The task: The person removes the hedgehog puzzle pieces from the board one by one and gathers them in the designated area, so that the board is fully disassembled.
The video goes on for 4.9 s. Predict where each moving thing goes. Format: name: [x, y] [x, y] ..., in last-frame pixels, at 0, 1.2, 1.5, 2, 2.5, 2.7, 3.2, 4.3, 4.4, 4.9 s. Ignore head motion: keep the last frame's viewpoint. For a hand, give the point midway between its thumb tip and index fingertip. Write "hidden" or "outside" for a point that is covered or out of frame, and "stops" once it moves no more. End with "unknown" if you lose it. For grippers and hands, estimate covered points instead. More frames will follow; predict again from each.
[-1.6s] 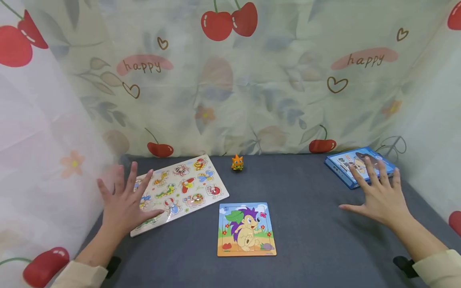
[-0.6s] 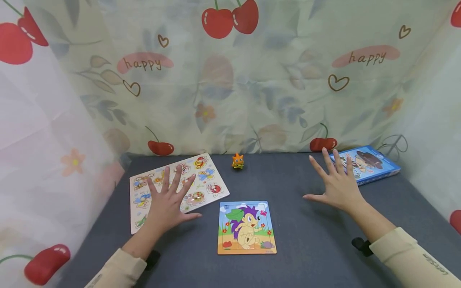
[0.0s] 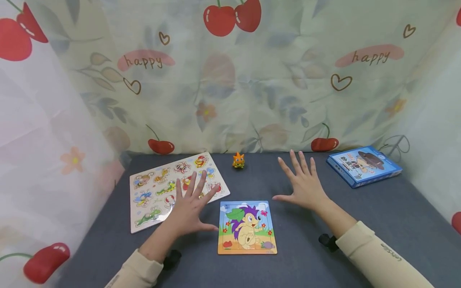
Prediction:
left hand: [219, 204] [232, 231] [232, 233] stops
right hand: [275, 177] [239, 185] [232, 194] [226, 199] [223, 206] [223, 207] [226, 207] [230, 204] stops

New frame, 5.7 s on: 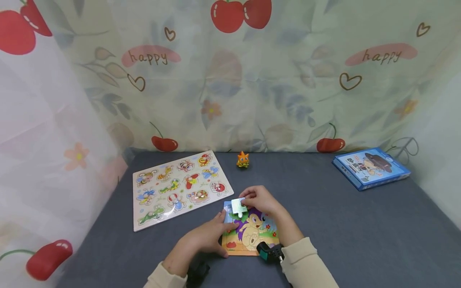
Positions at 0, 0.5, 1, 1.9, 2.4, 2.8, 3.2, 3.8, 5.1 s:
blue and green corner jigsaw piece: [238, 206] [259, 200] [279, 194] [296, 194] stops
right hand: [240, 198] [260, 192] [279, 187] [294, 186] [295, 188] [295, 188] [295, 189] [294, 189] [251, 194]

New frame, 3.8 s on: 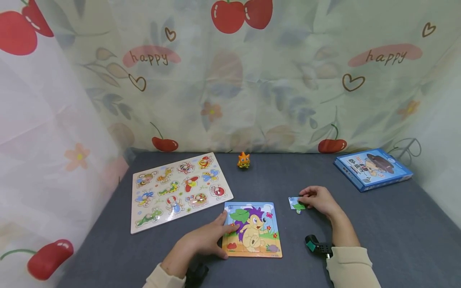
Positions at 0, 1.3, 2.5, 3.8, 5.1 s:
right hand: [296, 195] [250, 199] [246, 206] [246, 205] [250, 203]

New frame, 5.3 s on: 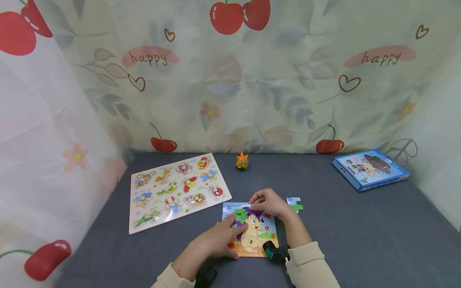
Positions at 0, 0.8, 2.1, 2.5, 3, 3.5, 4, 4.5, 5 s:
green and purple jigsaw piece: [248, 211] [250, 210] [282, 203] [292, 203] [303, 202] [313, 202] [317, 203] stops
right hand: [248, 203] [250, 202] [282, 196] [294, 195] [305, 194] [313, 193] [316, 194] stops

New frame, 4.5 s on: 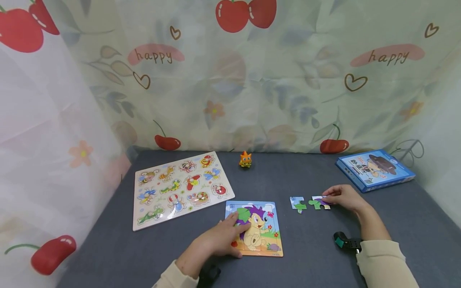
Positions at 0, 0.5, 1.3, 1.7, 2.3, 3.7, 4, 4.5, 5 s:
right hand: [319, 196] [319, 197] [319, 197] [319, 194] [298, 194] [261, 204] stops

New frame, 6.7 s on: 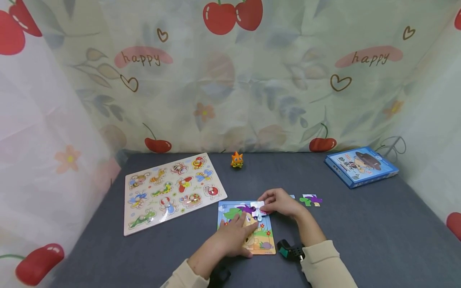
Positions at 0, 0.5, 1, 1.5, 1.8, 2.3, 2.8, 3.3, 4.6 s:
blue jigsaw piece with pink butterfly: [259, 209] [268, 205] [290, 198] [309, 192] [319, 190] [331, 194] [334, 198] stops
right hand: [258, 204] [268, 198] [290, 191] [309, 186] [317, 184] [327, 188] [330, 192] stops

